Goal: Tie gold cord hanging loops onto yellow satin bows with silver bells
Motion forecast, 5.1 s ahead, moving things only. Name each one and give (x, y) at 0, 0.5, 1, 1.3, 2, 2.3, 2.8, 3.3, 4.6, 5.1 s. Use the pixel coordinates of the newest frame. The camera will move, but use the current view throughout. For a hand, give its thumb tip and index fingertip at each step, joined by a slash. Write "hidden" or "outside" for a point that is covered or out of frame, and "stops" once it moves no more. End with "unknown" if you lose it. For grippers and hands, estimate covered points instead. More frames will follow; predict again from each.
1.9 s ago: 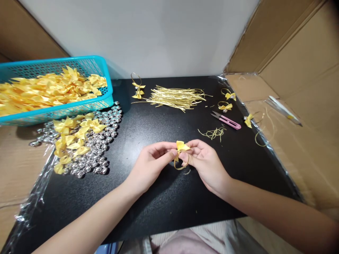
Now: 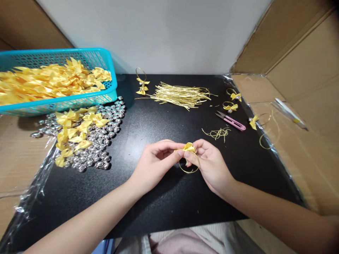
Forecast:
yellow satin bow with gold cord loop and silver bell: (189, 150) (188, 151) (180, 147) (159, 131) (177, 145) (182, 150) (177, 147) (184, 156) (188, 162) (182, 154)
left hand: (185, 153)/(188, 152) (186, 151)/(186, 154) (180, 143)/(179, 149) (159, 128)/(159, 134) (173, 146)/(173, 151) (175, 152)/(178, 154) (170, 145)/(172, 149) (179, 156)/(181, 161) (184, 160)/(185, 166) (177, 154)/(179, 161)
right hand: (180, 158)/(192, 153) (178, 161)/(190, 155) (178, 164)/(188, 153) (180, 178)/(182, 167) (188, 147)/(186, 150) (181, 157)/(181, 156) (179, 169)/(180, 172) (192, 147)/(194, 151) (188, 149)/(188, 155) (184, 164)/(188, 173)

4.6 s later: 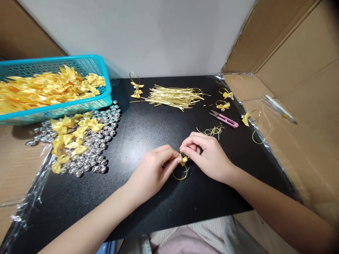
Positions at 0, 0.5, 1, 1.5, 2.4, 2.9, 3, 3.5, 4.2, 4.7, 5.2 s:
yellow satin bow with gold cord loop and silver bell: (183, 161) (177, 154) (187, 162) (177, 152) (178, 153) (178, 160) (177, 163) (182, 164) (173, 150) (167, 143) (169, 145)
left hand: (179, 159)/(181, 165) (173, 154)/(175, 161) (181, 164)/(183, 168) (173, 153)/(174, 157) (176, 151)/(176, 158) (176, 156)/(176, 163) (176, 159)/(176, 166) (181, 163)/(177, 173) (171, 148)/(171, 155) (166, 140)/(166, 145) (170, 142)/(169, 144)
right hand: (183, 149)/(183, 154) (180, 163)/(183, 171) (184, 147)/(186, 151) (186, 154)/(188, 161) (186, 151)/(182, 153) (184, 159)/(182, 166) (182, 160)/(181, 165) (182, 154)/(182, 160) (182, 158)/(183, 165) (179, 163)/(181, 168) (178, 159)/(180, 165)

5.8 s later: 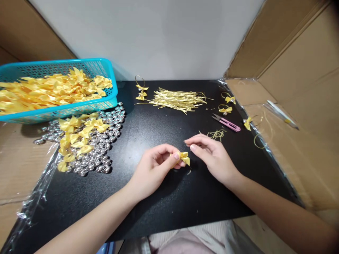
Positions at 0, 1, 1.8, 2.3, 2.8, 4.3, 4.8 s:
yellow satin bow with gold cord loop and silver bell: (184, 158) (189, 163) (187, 163) (185, 165) (184, 166) (185, 162) (184, 158)
left hand: (184, 155)/(182, 160) (189, 159)/(187, 166) (188, 158)/(185, 163) (186, 159)/(186, 163) (188, 161)/(186, 163) (187, 160)/(183, 162) (187, 162)/(186, 155)
right hand: (189, 148)/(185, 147) (185, 150)/(189, 155) (183, 155)/(185, 157) (184, 157)/(187, 162) (182, 157)/(184, 161) (185, 151)/(185, 154) (186, 150)/(185, 152)

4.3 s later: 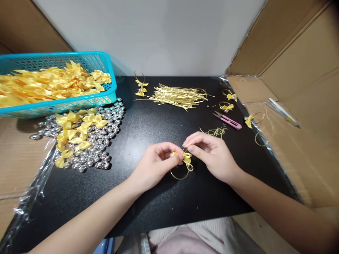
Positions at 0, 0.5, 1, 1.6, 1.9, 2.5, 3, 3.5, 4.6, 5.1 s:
left hand: (187, 156)/(184, 159) (188, 159)/(186, 152) (189, 157)/(187, 158) (187, 155)/(186, 157) (189, 155)/(187, 156) (188, 157)/(187, 157) (187, 158)/(189, 161) (188, 158)/(188, 161) (189, 158)/(187, 158) (187, 157)/(185, 158)
right hand: (186, 148)/(186, 151) (187, 147)/(186, 148) (190, 140)/(191, 143) (213, 121)/(214, 125) (211, 124)/(212, 128) (231, 115)/(229, 124) (199, 104)/(205, 111) (176, 94)/(184, 100) (199, 100)/(202, 98) (200, 103)/(205, 107)

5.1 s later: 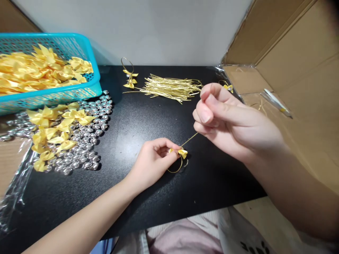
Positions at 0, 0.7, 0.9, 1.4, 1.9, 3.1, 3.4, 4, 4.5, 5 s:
yellow satin bow with gold cord loop and silver bell: (181, 153) (180, 153) (182, 152) (181, 149) (180, 146) (176, 143) stops
left hand: (182, 153)/(181, 153) (182, 154)/(179, 152) (183, 156)/(181, 151) (181, 153)/(181, 147) (180, 149)/(179, 145) (175, 140)/(174, 139) (176, 141)/(172, 140) (174, 140)/(173, 141) (172, 138)/(170, 137) (175, 141)/(173, 140)
right hand: (196, 93)/(202, 97) (218, 77)/(227, 81) (218, 75)/(224, 81) (239, 71)/(229, 82) (291, 116)/(300, 113) (231, 147)/(234, 150) (185, 140)/(186, 141) (183, 140)/(182, 146) (178, 145)/(180, 148) (181, 142)/(179, 146)

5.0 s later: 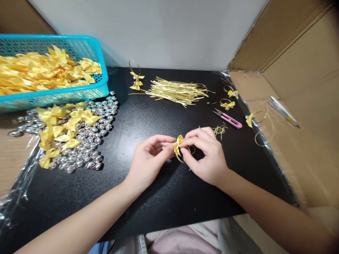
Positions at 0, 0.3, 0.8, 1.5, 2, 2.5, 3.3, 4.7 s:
left hand: (178, 146)/(176, 144) (180, 149)/(177, 145) (181, 152)/(177, 146) (177, 147)/(175, 146) (174, 154)/(175, 154) (174, 150)/(172, 148) (174, 152)/(175, 150) (173, 152)/(177, 152)
right hand: (183, 147)/(182, 150) (181, 150)/(182, 151) (182, 150)/(181, 151) (192, 139)/(188, 145) (181, 150)/(180, 152) (185, 145)/(183, 151) (187, 145)/(187, 153) (184, 150)/(184, 152)

